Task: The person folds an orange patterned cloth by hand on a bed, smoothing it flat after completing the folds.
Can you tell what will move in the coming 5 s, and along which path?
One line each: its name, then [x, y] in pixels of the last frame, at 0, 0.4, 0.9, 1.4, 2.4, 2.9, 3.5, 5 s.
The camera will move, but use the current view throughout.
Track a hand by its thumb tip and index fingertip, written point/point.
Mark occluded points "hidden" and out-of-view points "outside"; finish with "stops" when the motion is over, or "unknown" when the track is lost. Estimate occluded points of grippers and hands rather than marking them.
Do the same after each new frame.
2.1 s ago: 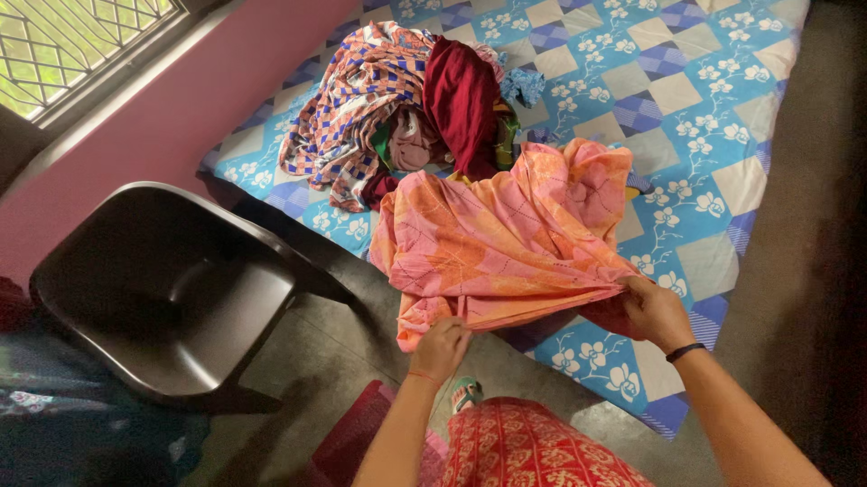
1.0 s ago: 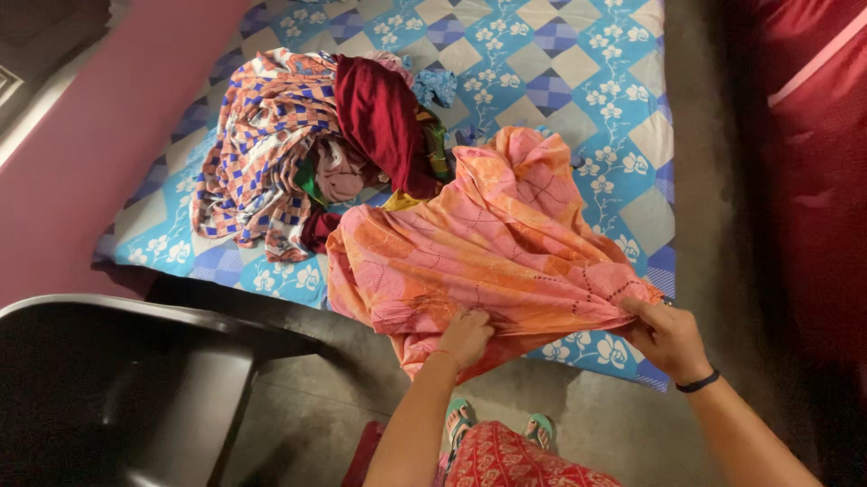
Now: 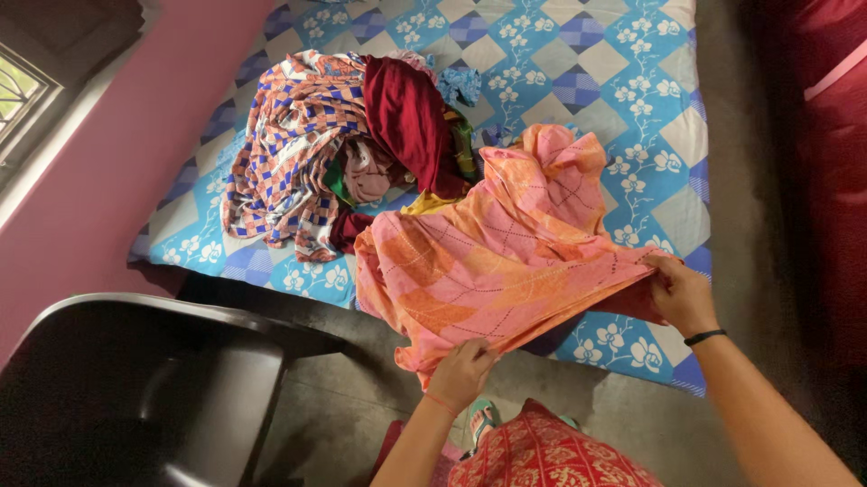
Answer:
orange and pink patterned cloth: [494, 260] [495, 262] [499, 263] [511, 249] [511, 250] [507, 254] [493, 248] [481, 263]
left hand: [493, 363]/[494, 355] [498, 370]/[504, 362] [509, 367]/[512, 358] [488, 317]/[484, 317] [472, 302]/[462, 308] [515, 301]/[522, 289] [478, 330]/[476, 315] [362, 291]/[345, 273]
right hand: [655, 274]/[648, 258] [655, 259]/[647, 242] [645, 242]/[637, 227] [644, 237]/[636, 222] [648, 249]/[639, 234] [574, 330]/[565, 315] [546, 292]/[532, 274] [598, 255]/[593, 243]

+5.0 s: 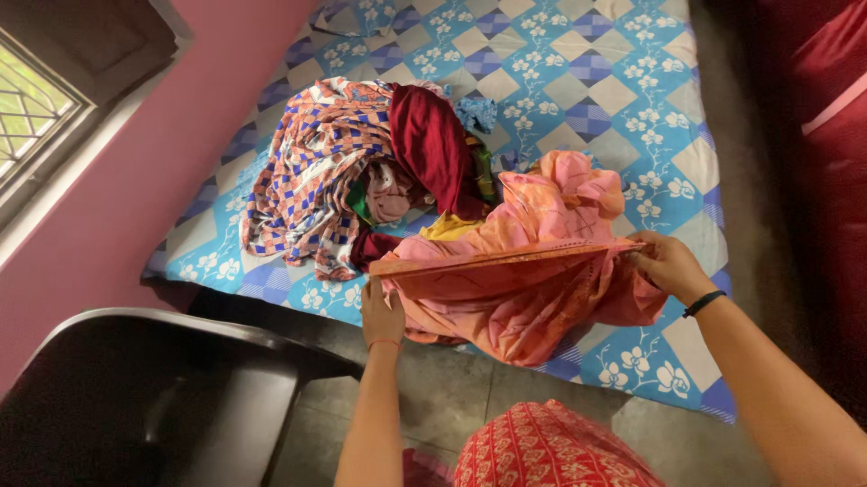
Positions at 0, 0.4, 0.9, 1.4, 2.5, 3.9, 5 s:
orange and pink patterned cloth: [515, 264] [507, 260] [507, 259] [519, 256] [556, 257] [582, 256] [558, 281]
left hand: [395, 292]/[377, 274] [458, 357]/[462, 351] [505, 319]/[504, 311] [478, 326]/[476, 325] [492, 366]/[490, 367] [489, 380]/[481, 371] [576, 437]/[573, 427]
right hand: [631, 255]/[624, 245] [604, 251]/[596, 239] [607, 261]/[597, 250] [622, 228]/[619, 215] [639, 239]/[633, 222] [620, 258]/[606, 243] [685, 270]/[674, 252]

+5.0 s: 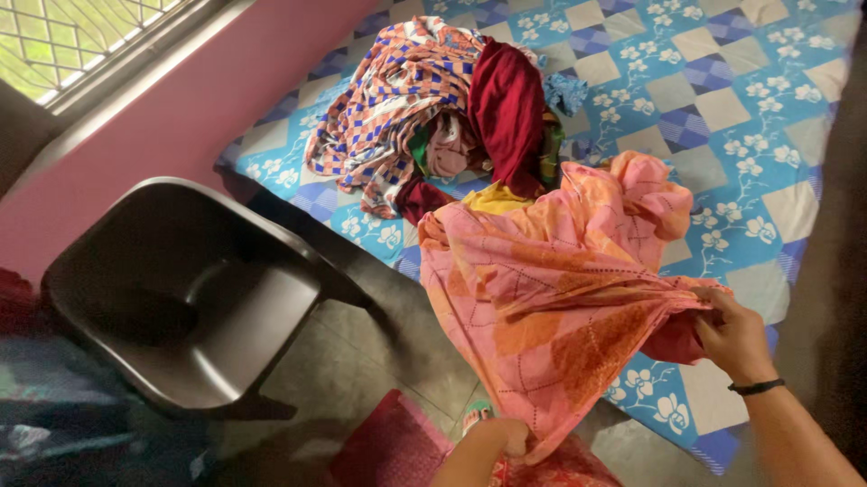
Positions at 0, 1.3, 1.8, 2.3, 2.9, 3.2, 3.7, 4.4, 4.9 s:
orange and pink patterned cloth: [562, 284] [562, 268] [601, 262] [614, 286] [617, 301] [621, 300] [633, 307] [631, 307] [617, 298]
left hand: [527, 439]/[529, 429] [495, 341]/[513, 315] [439, 308]/[457, 283] [493, 443]/[500, 415] [502, 421]/[495, 422] [501, 435]/[498, 419] outside/[542, 463] [530, 436]/[536, 421] [482, 397]/[481, 381]
right hand: [698, 314]/[694, 292] [731, 287]/[725, 259] [735, 265]/[731, 246] [772, 333]/[751, 303] [763, 344]/[741, 313] [766, 342]/[745, 311] [753, 338]/[740, 315] [771, 338]/[748, 318] [719, 370]/[710, 344]

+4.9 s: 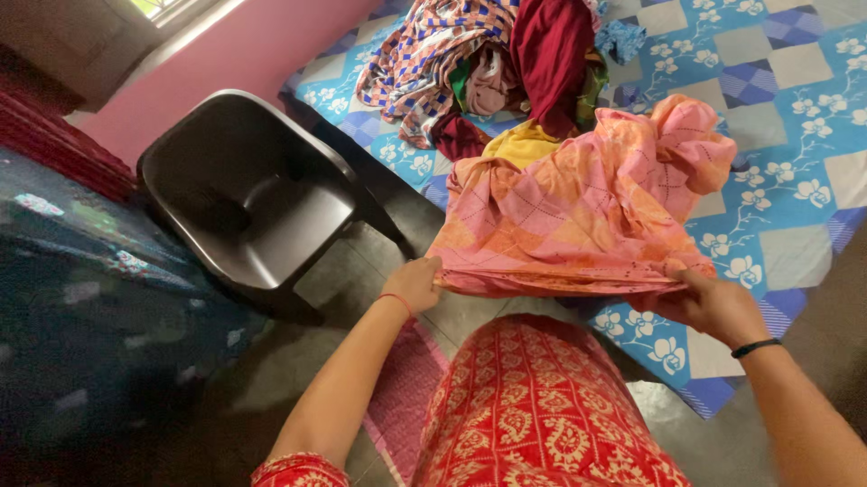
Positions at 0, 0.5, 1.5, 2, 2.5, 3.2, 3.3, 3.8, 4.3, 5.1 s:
orange and pink patterned cloth: [576, 214] [563, 239] [492, 317] [543, 226] [546, 153] [535, 171] [532, 146] [564, 123] [552, 212] [535, 193]
left hand: [433, 285]/[436, 273] [390, 281]/[399, 267] [388, 183]/[406, 169] [422, 163]/[436, 130] [428, 77]/[443, 37] [449, 88]/[459, 85] [451, 62]/[460, 49] outside [546, 131]/[550, 122] [577, 132]/[583, 127]
right hand: [671, 299]/[669, 277] [647, 374]/[651, 349] [705, 327]/[714, 285] [659, 166]/[668, 135] [709, 80]/[724, 56] [633, 109]/[635, 91] [649, 75]/[651, 59] outside [635, 155]/[636, 149] [577, 129]/[579, 103]

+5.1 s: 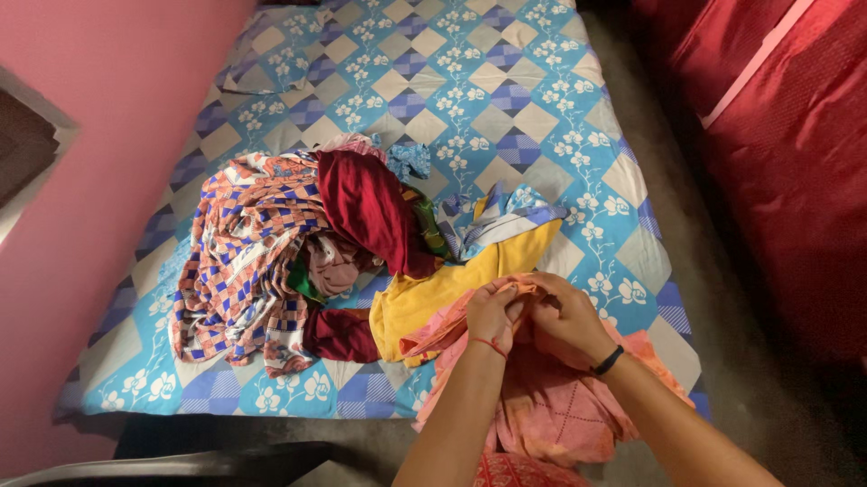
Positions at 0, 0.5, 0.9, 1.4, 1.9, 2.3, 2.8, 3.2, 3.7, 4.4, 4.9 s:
orange and pink patterned cloth: [542, 379] [555, 379] [582, 393] [579, 427] outside outside outside outside outside outside outside
left hand: [512, 288]/[512, 279] [508, 352]/[518, 353] [476, 386]/[463, 390] [353, 359]/[338, 345] outside outside outside outside outside outside outside/[306, 478]
right hand: [543, 305]/[526, 283] [580, 314]/[573, 295] [702, 339]/[704, 325] [844, 337]/[849, 321] outside [803, 452]/[805, 448] outside outside outside outside outside

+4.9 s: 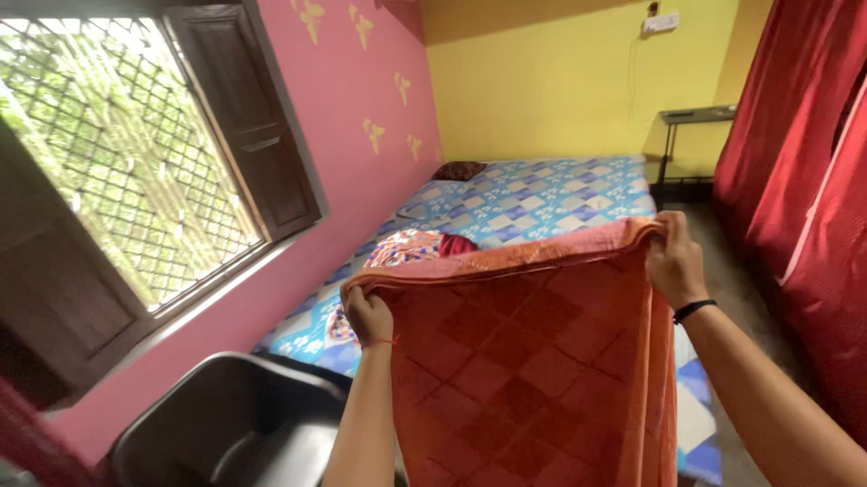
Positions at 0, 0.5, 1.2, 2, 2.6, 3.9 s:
orange and pink patterned cloth: [528, 365] [539, 255] [564, 249] [568, 269] [567, 276] [561, 304]
left hand: [367, 292]/[368, 279] [433, 194]/[428, 168] [497, 196]/[494, 183] [518, 230]/[518, 226] [551, 256]/[544, 238] [583, 339]/[573, 321]
right hand: [656, 234]/[660, 218] [614, 180]/[623, 155] [628, 198]/[633, 184] [631, 237]/[630, 237] [602, 263]/[602, 248] [612, 359]/[612, 346]

